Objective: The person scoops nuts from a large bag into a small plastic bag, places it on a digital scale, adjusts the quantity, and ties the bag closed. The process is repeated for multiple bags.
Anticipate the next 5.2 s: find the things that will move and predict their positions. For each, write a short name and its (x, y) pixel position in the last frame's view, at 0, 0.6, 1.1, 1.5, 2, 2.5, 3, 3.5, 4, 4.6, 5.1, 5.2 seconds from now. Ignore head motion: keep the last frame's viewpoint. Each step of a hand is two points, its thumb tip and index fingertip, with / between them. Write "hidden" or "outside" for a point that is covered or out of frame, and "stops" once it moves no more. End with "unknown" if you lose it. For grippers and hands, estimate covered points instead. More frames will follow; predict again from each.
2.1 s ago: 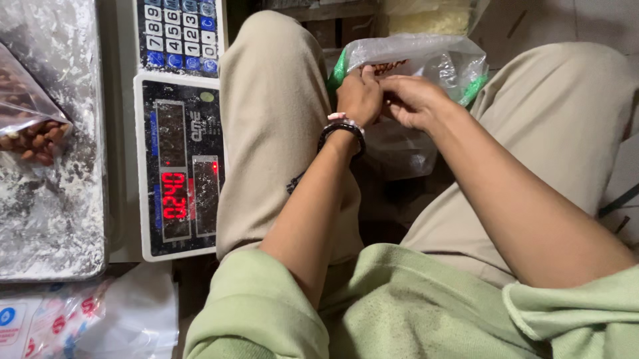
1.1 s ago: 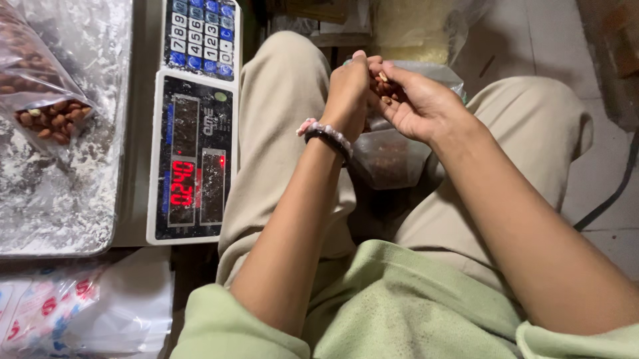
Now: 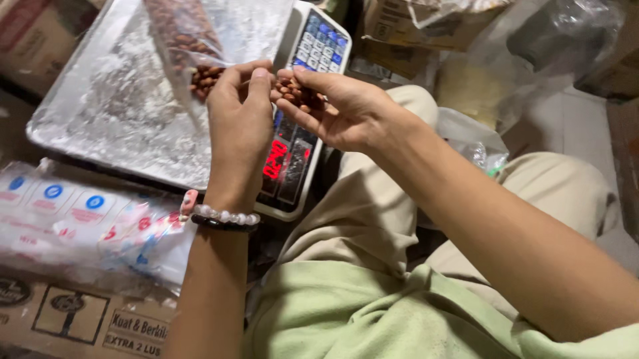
small clear bag of peanuts: (188, 35) (188, 35) (188, 35) (188, 35) (188, 35) (188, 35) (188, 35) (188, 35) (188, 35) (193, 55) stops
handful of loose peanuts: (298, 93) (216, 98) (212, 74) (189, 67) (179, 82) (174, 109) stops
left hand: (260, 67)/(271, 62) (185, 102)/(162, 89) (178, 85)/(170, 93) (171, 84)/(166, 91) (187, 89)/(181, 92) (179, 88)/(180, 90) (212, 73)/(212, 74) (218, 68)/(219, 68) (187, 114)/(166, 114) (191, 115)/(181, 123) (183, 112)/(178, 117) (184, 113)/(179, 120)
right hand: (300, 71)/(287, 78) (223, 80)/(211, 88) (228, 33)/(215, 66) (204, 16)/(199, 52) (201, 48)/(209, 51) (234, 55)/(222, 63) (261, 61)/(246, 67) (275, 56)/(260, 67) (235, 87)/(244, 68) (225, 82)/(239, 91) (224, 86)/(231, 89) (225, 86)/(233, 92)

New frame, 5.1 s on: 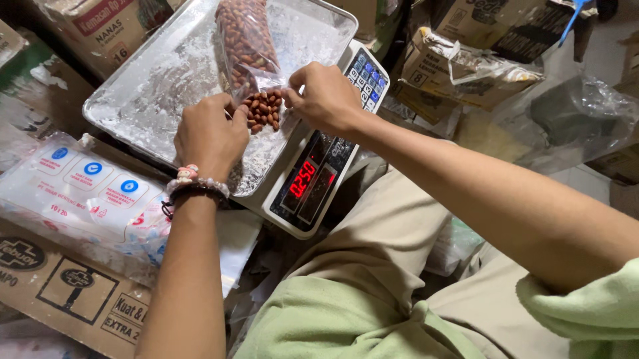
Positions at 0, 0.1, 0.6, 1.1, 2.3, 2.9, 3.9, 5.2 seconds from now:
small clear bag of peanuts: (248, 50) (248, 50) (256, 52) hidden (252, 11) (257, 15) (235, 24) (238, 27)
handful of loose peanuts: (263, 111) (263, 111) (263, 111) (263, 111) (263, 111) (245, 133) hidden hidden
left hand: (245, 109)/(237, 113) (246, 110)/(237, 116) (226, 40)/(232, 61) unknown
right hand: (286, 92)/(290, 95) (288, 92)/(291, 98) (295, 29)/(300, 45) unknown

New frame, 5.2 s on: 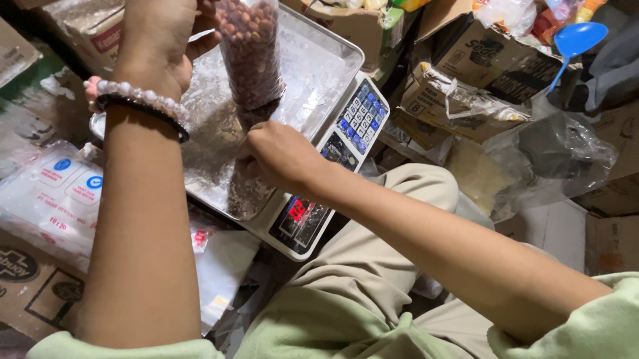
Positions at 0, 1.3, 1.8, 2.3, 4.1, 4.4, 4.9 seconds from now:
left hand: outside outside/(211, 1) outside/(204, 11) outside/(205, 20) outside/(206, 11) outside outside/(216, 5)
right hand: (253, 167)/(246, 163) (260, 38)/(257, 29) (262, 134)/(251, 127) (260, 130)/(251, 125) (282, 2)/outside (280, 7)/outside (290, 11)/(292, 6)

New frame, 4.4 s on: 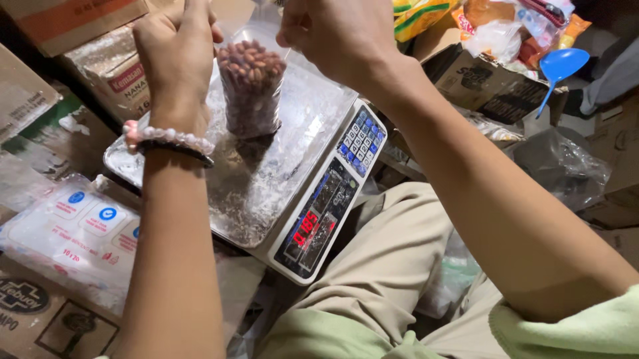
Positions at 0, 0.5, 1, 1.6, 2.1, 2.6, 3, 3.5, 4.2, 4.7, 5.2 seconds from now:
small clear bag of peanuts: (252, 85) (261, 88) (260, 74) (260, 75) (248, 83) (264, 103) (273, 122) (263, 107) (246, 82) (243, 83) (260, 79)
left hand: outside/(220, 32) outside/(225, 37) outside/(223, 23) (168, 75)/(191, 23) (279, 86)/(237, 37) (279, 74)/(258, 61) (284, 74)/(248, 55) (254, 52)/(254, 81) (254, 60)/(248, 83) (262, 46)/(254, 66) (297, 57)/(268, 46)
right hand: (283, 37)/(289, 30) (292, 41)/(294, 36) (284, 27)/(295, 21) (270, 35)/(281, 31) (268, 46)/(277, 43) unknown

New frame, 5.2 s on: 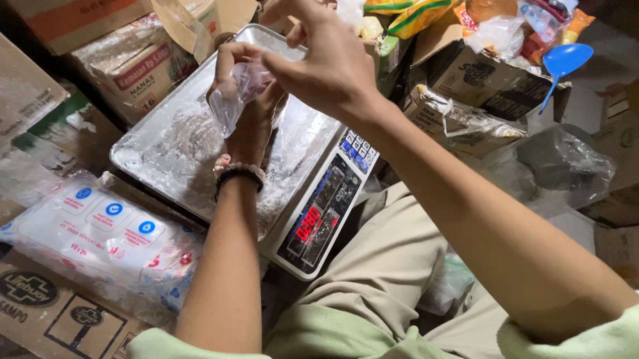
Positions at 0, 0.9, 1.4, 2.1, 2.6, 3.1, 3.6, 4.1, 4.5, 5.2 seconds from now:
small clear bag of peanuts: (255, 92) (256, 91) (261, 96) (274, 106) (273, 105) (278, 94) (283, 99) (284, 106) (280, 103) (275, 103)
left hand: (292, 69)/(262, 59) (293, 75)/(261, 66) (296, 76)/(269, 55) (296, 79)/(287, 71) (302, 77)/(289, 78) (278, 91)/(288, 71) (266, 83)/(288, 75) (274, 83)/(293, 68) (291, 79)/(298, 64) (284, 68)/(290, 74)
right hand: (280, 59)/(270, 27) (252, 60)/(294, 57) (261, 67)/(286, 74) (279, 74)/(290, 113) (280, 72)/(302, 83) (283, 62)/(299, 75) (275, 37)/(270, 53) (284, 54)/(292, 86) (290, 60)/(293, 102) (302, 56)/(276, 42)

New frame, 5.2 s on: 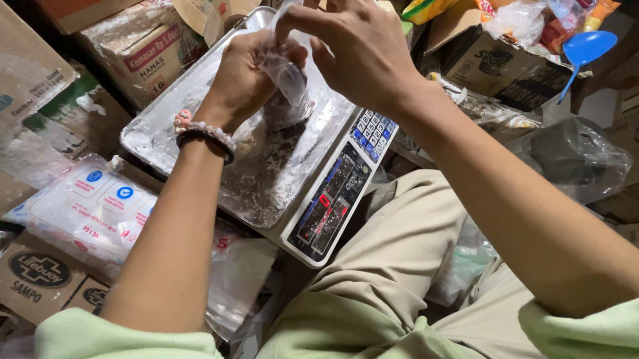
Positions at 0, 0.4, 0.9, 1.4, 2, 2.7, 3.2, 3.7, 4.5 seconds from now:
small clear bag of peanuts: (287, 90) (285, 91) (277, 84) (271, 93) (278, 96) (290, 129) (296, 132) (288, 112) (291, 117)
left hand: (296, 55)/(301, 61) (297, 66)/(306, 59) (262, 24)/(264, 28) (255, 12)/(260, 19) (312, 73)/(274, 32) (291, 38)/(285, 65) (291, 36)/(289, 82) (284, 41)/(282, 66) (294, 48)/(292, 44)
right hand: (314, 41)/(288, 26) (298, 53)/(296, 41) (290, 32)/(292, 25) (277, 57)/(290, 43) (277, 54)/(293, 45) (260, 67)/(291, 81) (270, 91)/(303, 114) (294, 46)/(319, 46) (285, 60)/(293, 54)

